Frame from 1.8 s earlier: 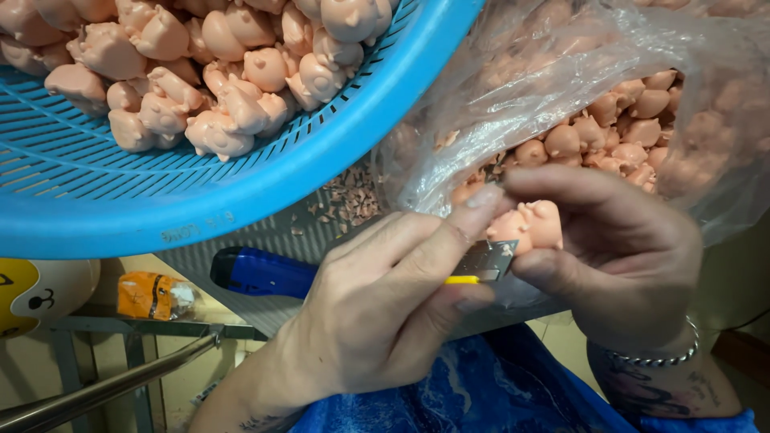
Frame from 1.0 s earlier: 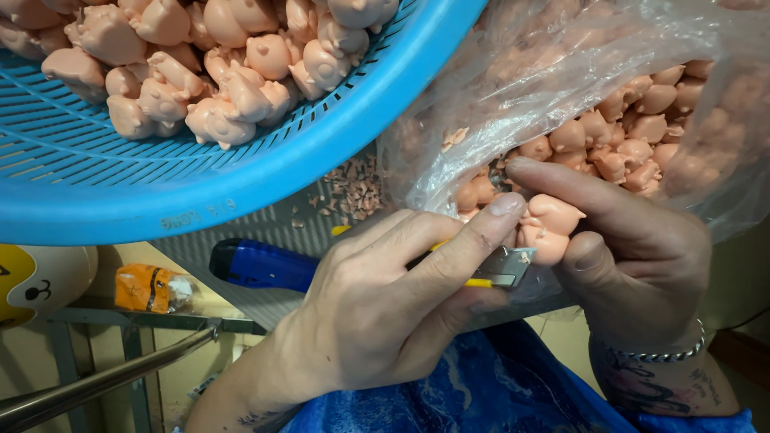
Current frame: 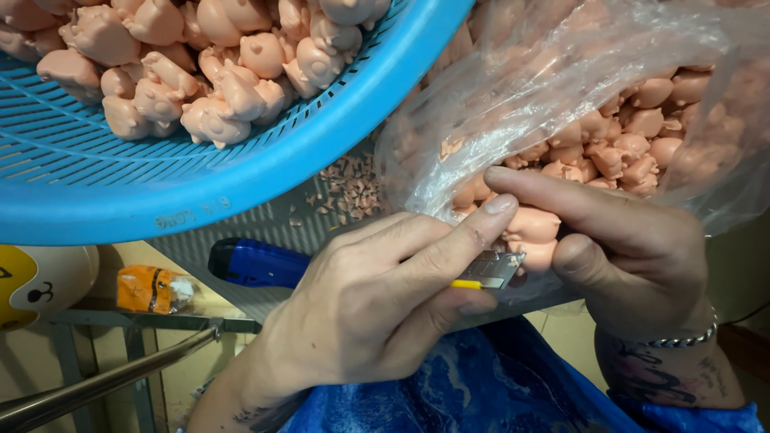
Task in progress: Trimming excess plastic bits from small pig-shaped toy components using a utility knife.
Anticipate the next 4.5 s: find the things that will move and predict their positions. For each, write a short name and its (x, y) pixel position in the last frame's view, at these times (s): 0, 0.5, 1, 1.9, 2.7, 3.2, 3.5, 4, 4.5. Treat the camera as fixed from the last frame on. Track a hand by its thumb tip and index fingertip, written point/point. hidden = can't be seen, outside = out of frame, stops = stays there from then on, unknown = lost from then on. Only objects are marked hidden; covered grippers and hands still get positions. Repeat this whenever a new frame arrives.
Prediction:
yellow utility knife: (481, 271) (481, 267) (464, 270) (468, 262) (454, 261) (478, 250) (481, 253) (470, 253) (479, 255)
pink plastic toy pig: (531, 237) (531, 240) (594, 172) hidden hidden hidden hidden hidden hidden
pink plastic toy pig: hidden hidden hidden (543, 203) (542, 197) (528, 216) (530, 225) (531, 207) (527, 218)
left hand: (480, 297)/(501, 210) (486, 298)/(508, 220) (476, 302)/(480, 197) (484, 297)/(484, 193) (484, 295)/(481, 188) (488, 276)/(494, 196) (490, 279)/(494, 203) (493, 286)/(480, 186) (495, 284)/(496, 183)
right hand: (556, 251)/(515, 183) (552, 257)/(514, 187) (615, 204)/(588, 102) (562, 241)/(558, 176) (526, 241)/(523, 154) (499, 258)/(527, 187) (500, 266)/(530, 195) (571, 213)/(539, 162) (538, 267)/(528, 176)

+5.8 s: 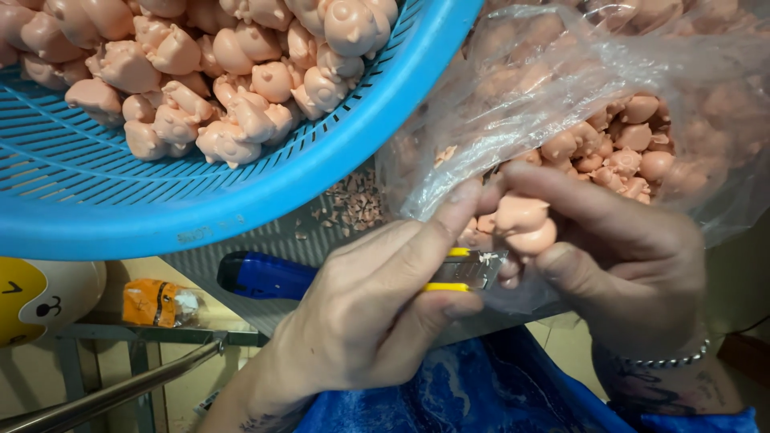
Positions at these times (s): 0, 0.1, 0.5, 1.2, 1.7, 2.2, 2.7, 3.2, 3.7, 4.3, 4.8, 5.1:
yellow utility knife: (456, 271) (453, 271) (443, 268) (460, 267) (462, 265) (477, 266) (477, 266) (472, 266) (480, 268) (482, 272) (483, 270) (471, 276)
pink plastic toy pig: (525, 224) (552, 204) hidden hidden hidden hidden hidden hidden hidden hidden hidden hidden
pink plastic toy pig: hidden hidden hidden (538, 213) (532, 222) (529, 233) (528, 239) (541, 216) (533, 232) (531, 240) stops
left hand: (478, 299)/(472, 195) (475, 302)/(464, 195) (464, 293)/(450, 187) (483, 296)/(467, 194) (484, 297)/(471, 200) (487, 292)/(491, 214) (488, 291)/(492, 215) (493, 296)/(479, 200) (497, 298)/(496, 202) (494, 300)/(501, 211) (489, 299)/(501, 216) (481, 305)/(485, 207)
right hand: (541, 263)/(523, 176) (558, 247)/(537, 180) (577, 221)/(541, 188) (542, 231)/(518, 183) (515, 265)/(515, 187) (502, 268)/(525, 196) (503, 275)/(522, 200) (574, 230)/(549, 167) (571, 234)/(530, 190) (568, 246)/(530, 198) (560, 248)/(534, 200) (563, 241)/(529, 190)

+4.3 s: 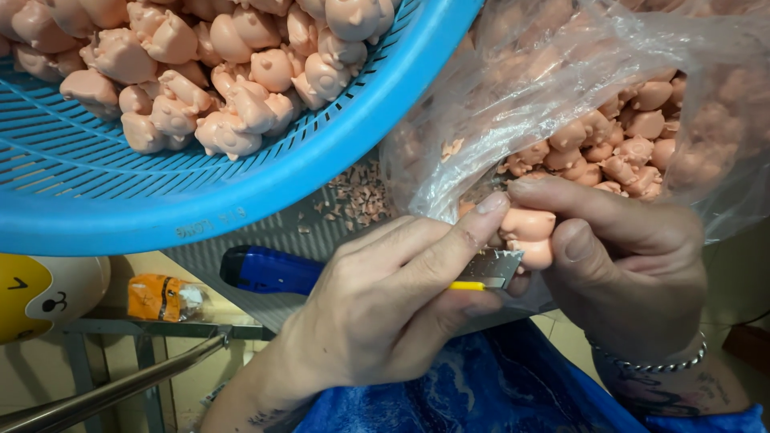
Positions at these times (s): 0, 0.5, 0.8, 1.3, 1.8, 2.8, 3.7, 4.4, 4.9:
yellow utility knife: (478, 269) (479, 267) (466, 274) (441, 252) (450, 257) (479, 268) (467, 265) (480, 279) (482, 277)
pink plastic toy pig: (528, 237) (525, 240) (529, 236) (169, 9) (202, 85) stops
pink plastic toy pig: hidden hidden hidden hidden hidden (526, 230) (530, 211) (532, 241) (531, 245)
left hand: (490, 298)/(498, 207) (486, 297)/(497, 212) (476, 303)/(480, 203) (462, 282)/(441, 179) (476, 289)/(459, 184) (493, 293)/(496, 218) (489, 293)/(477, 194) (493, 307)/(500, 217) (493, 304)/(500, 222)
right hand: (567, 243)/(528, 193) (558, 244)/(533, 195) (562, 237)/(527, 185) (603, 123)/(530, 77) (530, 213)/(536, 179) (517, 271)/(539, 198) (531, 262)/(541, 165) (541, 281)/(528, 198) (536, 286)/(520, 200)

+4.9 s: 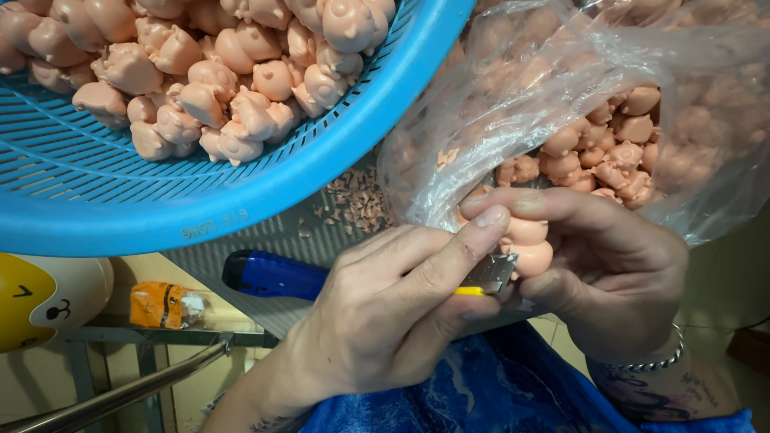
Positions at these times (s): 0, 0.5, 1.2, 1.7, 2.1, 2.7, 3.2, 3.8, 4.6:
yellow utility knife: (479, 275) (475, 276) (442, 264) (454, 258) (461, 267) (473, 263) (480, 261) (471, 250) (481, 264)
pink plastic toy pig: hidden hidden hidden hidden (557, 224) (537, 212) (526, 223) (522, 234) (528, 225)
left hand: (491, 303)/(496, 222) (486, 304)/(498, 223) (461, 292)/(442, 189) (473, 286)/(452, 183) (484, 301)/(478, 207) (491, 291)/(488, 208) (495, 286)/(494, 215) (484, 274)/(488, 210) (496, 291)/(497, 199)
right hand: (533, 285)/(517, 201) (531, 291)/(511, 215) (569, 129)/(547, 128) (494, 229)/(483, 185) (514, 266)/(538, 201) (521, 268)/(539, 187) (518, 280)/(528, 200) (513, 271)/(520, 203) (569, 229)/(531, 187)

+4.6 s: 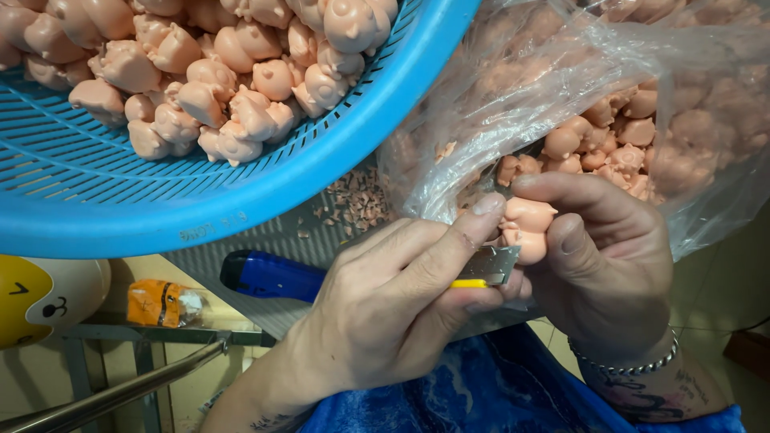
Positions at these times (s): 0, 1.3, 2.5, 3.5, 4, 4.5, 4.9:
yellow utility knife: (479, 268) (476, 272) (460, 268) (469, 268) (472, 269) (431, 235) (473, 267)
pink plastic toy pig: (526, 230) (523, 243) (259, 79) stops
left hand: (494, 295)/(495, 203) (484, 302)/(496, 222) (481, 299)/(467, 196) (491, 297)/(482, 214) (488, 293)/(490, 221) (456, 254)/(442, 186) (489, 291)/(487, 208)
right hand: (567, 232)/(529, 190) (551, 251)/(532, 204) (523, 218)/(523, 163) (508, 265)/(509, 198) (500, 269)/(524, 205) (502, 266)/(509, 205) (532, 262)/(515, 181)

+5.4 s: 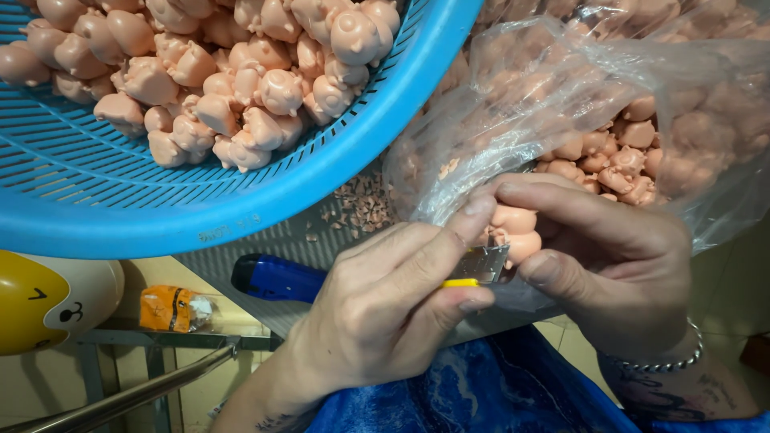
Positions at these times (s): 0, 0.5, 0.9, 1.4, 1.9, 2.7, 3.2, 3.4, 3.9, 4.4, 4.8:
yellow utility knife: (470, 267) (466, 267) (470, 268) (448, 266) (453, 260) (447, 250) (458, 251) (465, 254) stops
pink plastic toy pig: hidden hidden hidden hidden hidden (528, 208) (518, 209) (524, 220) (522, 233) (519, 215) (513, 218)
left hand: (486, 296)/(483, 213) (488, 299)/(480, 209) (484, 295)/(487, 217) (473, 296)/(466, 202) (471, 288)/(455, 192) (470, 281)/(458, 195) (472, 278)/(470, 206) (477, 278)/(477, 213) (481, 281)/(482, 218) (478, 283)/(472, 203) (476, 283)/(473, 205)
right hand: (525, 270)/(510, 194) (519, 265)/(507, 193) (515, 272)/(504, 201) (536, 260)/(508, 187) (595, 162)/(568, 156) (520, 248)/(532, 183) (531, 253)/(544, 164) (517, 267)/(548, 205) (511, 279)/(547, 221) (543, 237)/(527, 177) (547, 245)/(520, 182)

